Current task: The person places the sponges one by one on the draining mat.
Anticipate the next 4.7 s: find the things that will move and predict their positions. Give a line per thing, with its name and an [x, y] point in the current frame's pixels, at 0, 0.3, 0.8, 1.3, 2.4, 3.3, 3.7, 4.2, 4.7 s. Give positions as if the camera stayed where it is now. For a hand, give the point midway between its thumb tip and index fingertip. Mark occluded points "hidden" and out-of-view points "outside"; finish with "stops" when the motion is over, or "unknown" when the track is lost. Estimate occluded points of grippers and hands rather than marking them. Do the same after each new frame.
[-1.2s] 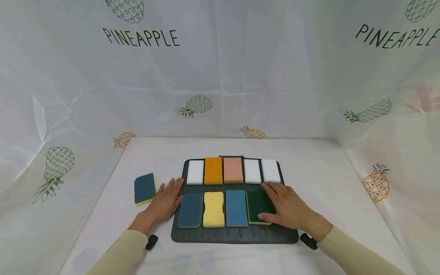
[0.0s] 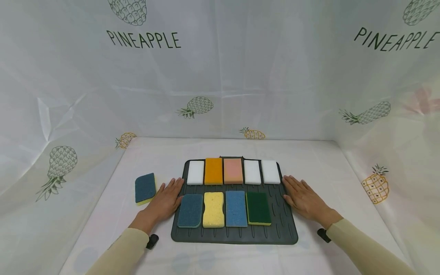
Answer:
blue and yellow leaf-shaped sponge: [145, 189] [145, 189] [145, 189] [146, 188] [145, 189] [193, 172] [253, 187] [288, 204] [283, 208]
left hand: [181, 191] [182, 191] [179, 188] [149, 188] [141, 192] [190, 177] [252, 190] [289, 206] [285, 209]

